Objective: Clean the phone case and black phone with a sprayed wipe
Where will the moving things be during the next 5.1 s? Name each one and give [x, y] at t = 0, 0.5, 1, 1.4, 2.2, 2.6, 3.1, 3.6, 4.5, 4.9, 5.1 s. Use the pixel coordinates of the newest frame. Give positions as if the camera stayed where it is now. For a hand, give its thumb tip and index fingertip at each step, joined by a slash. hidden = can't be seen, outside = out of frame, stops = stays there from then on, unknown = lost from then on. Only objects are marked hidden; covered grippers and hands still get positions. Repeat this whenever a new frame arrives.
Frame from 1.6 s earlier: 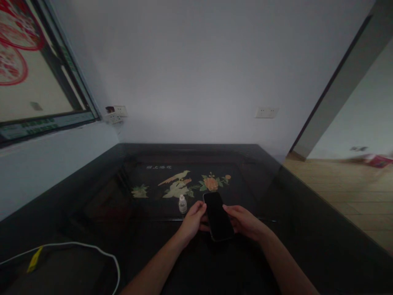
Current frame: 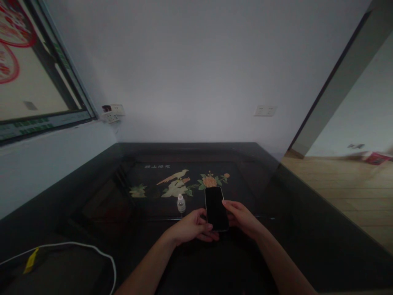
black phone: [216, 208] [215, 206] [213, 206] [209, 211] [210, 220] [210, 223] [210, 224] stops
clear patterned phone case: [216, 208] [215, 206] [214, 205] [210, 211] [210, 220] [210, 223] [210, 225] [209, 224] [209, 225] hidden hidden
left hand: [216, 228]/[211, 221] [215, 215]/[212, 217] [208, 204]/[208, 214] [205, 202]/[204, 200] [209, 208]/[204, 200] [209, 208]/[203, 202] [208, 209]/[203, 204] [206, 210]/[202, 205] [205, 209]/[199, 203] [209, 212]/[199, 203] [211, 212]/[200, 201]
right hand: [221, 201]/[216, 207] [226, 224]/[216, 203] [222, 224]/[214, 204] [220, 220]/[212, 210] [217, 217]/[216, 215] [218, 222]/[216, 218] [217, 213]/[214, 204] [217, 211]/[213, 202] [216, 210]/[214, 203] [220, 200]/[218, 198] [221, 200]/[219, 197]

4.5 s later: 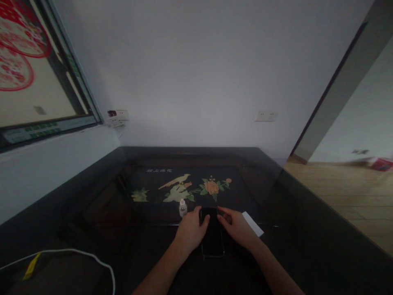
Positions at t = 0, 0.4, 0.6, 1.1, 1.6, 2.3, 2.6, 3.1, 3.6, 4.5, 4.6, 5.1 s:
left hand: [207, 215]/[202, 208] [211, 218]/[201, 209] [214, 218]/[202, 207] [222, 220]/[204, 206] [222, 214]/[206, 208] [217, 212]/[206, 226] [204, 198]/[196, 215] [201, 196]/[194, 213] [218, 210]/[213, 219] [219, 220]/[207, 207] stops
right hand: [218, 216]/[216, 209] [223, 206]/[221, 203] [223, 205]/[221, 202] [223, 209]/[222, 205] [222, 211]/[221, 207] [224, 205]/[225, 210] [224, 205]/[226, 213] stops

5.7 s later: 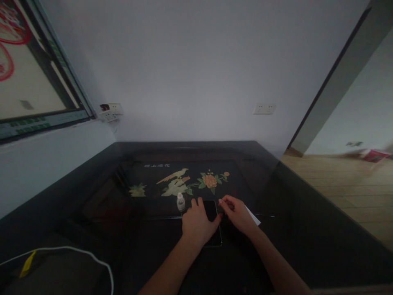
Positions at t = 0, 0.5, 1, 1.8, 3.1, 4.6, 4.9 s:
black phone: [212, 224] [211, 224] [210, 217] [216, 213] [218, 214] [216, 207] [218, 207]
left hand: [219, 213]/[202, 203] [219, 213]/[204, 202] [217, 207]/[203, 195] [202, 192]/[207, 192] [201, 191]/[208, 190] [218, 208]/[216, 190] [220, 210]/[216, 191]
right hand: [220, 201]/[222, 209] [219, 202]/[222, 210] [220, 198]/[218, 207] [217, 203]/[212, 205] [219, 204]/[211, 202] [219, 203]/[211, 207] [220, 205]/[214, 214]

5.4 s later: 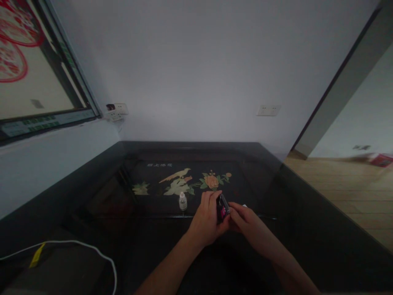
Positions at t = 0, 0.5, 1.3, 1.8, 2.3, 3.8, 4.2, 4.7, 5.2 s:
black phone: [224, 206] [224, 207] [226, 207] [229, 220] [226, 218] [228, 227] [229, 225] [232, 224] [233, 226]
clear patterned phone case: [220, 211] [219, 214] [219, 216] [207, 220] [207, 229] [202, 214] stops
left hand: [226, 216]/[223, 192] [226, 217]/[219, 196] [231, 218]/[223, 194] [205, 190]/[212, 190] [213, 197]/[212, 200] [226, 238]/[223, 192] [236, 274]/[224, 189] [237, 265]/[231, 195] [238, 258]/[238, 198]
right hand: [225, 209]/[224, 217] [225, 209]/[223, 219] [227, 206]/[226, 216] [236, 196]/[232, 200] [229, 193]/[225, 200] [227, 200]/[223, 206] [227, 198]/[222, 200] [231, 196]/[220, 209] [227, 209]/[225, 211]

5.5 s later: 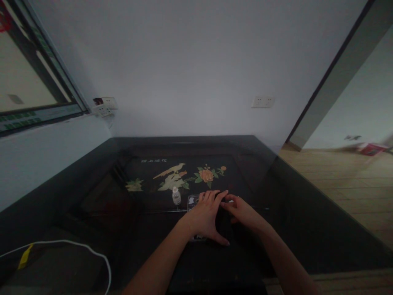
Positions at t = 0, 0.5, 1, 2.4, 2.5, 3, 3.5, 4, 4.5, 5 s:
black phone: [224, 220] [224, 220] [224, 221] [218, 209] stops
white wipe: [238, 204] [238, 204] [238, 204] [232, 214] [232, 214] [234, 214] stops
left hand: [228, 247]/[229, 193] [230, 249]/[230, 197] [231, 250]/[230, 201] [203, 193]/[205, 192] [191, 185]/[193, 185] [180, 205]/[175, 186] [177, 200]/[173, 197] [177, 201]/[178, 194] [178, 201]/[180, 190] [179, 201]/[176, 196]
right hand: [219, 203]/[220, 202] [230, 198]/[231, 202] [247, 187]/[244, 193] [234, 203]/[236, 202] [234, 202]/[236, 202] [200, 198]/[203, 195] [172, 195]/[176, 192] [172, 197]/[174, 186] [175, 195]/[172, 186] [175, 194]/[174, 183]

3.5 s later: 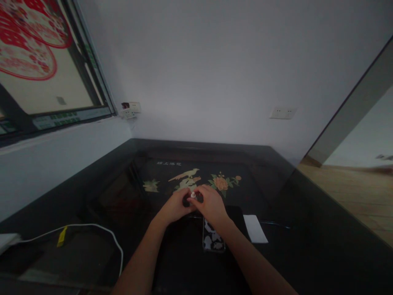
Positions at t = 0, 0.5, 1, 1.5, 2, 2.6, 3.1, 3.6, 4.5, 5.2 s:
white spray pump cap: [193, 194] [193, 195] [193, 194] [193, 194] [193, 194] [194, 194] [193, 194] [193, 195] [193, 195] [206, 182]
left hand: [195, 206]/[191, 202] [194, 207]/[195, 200] [195, 207]/[197, 196] [196, 206]/[193, 202] [195, 207]/[194, 201] [195, 207]/[195, 199] [195, 207]/[197, 197] [194, 207]/[196, 197] [195, 207]/[195, 200] [198, 207]/[192, 202]
right hand: [190, 199]/[194, 197] [190, 202]/[193, 191] [193, 200]/[191, 191] [194, 199]/[194, 187] [194, 200]/[193, 188] [195, 199]/[192, 188] [194, 200]/[192, 191] [192, 202]/[192, 189] [191, 202]/[192, 190] [205, 184]/[205, 178]

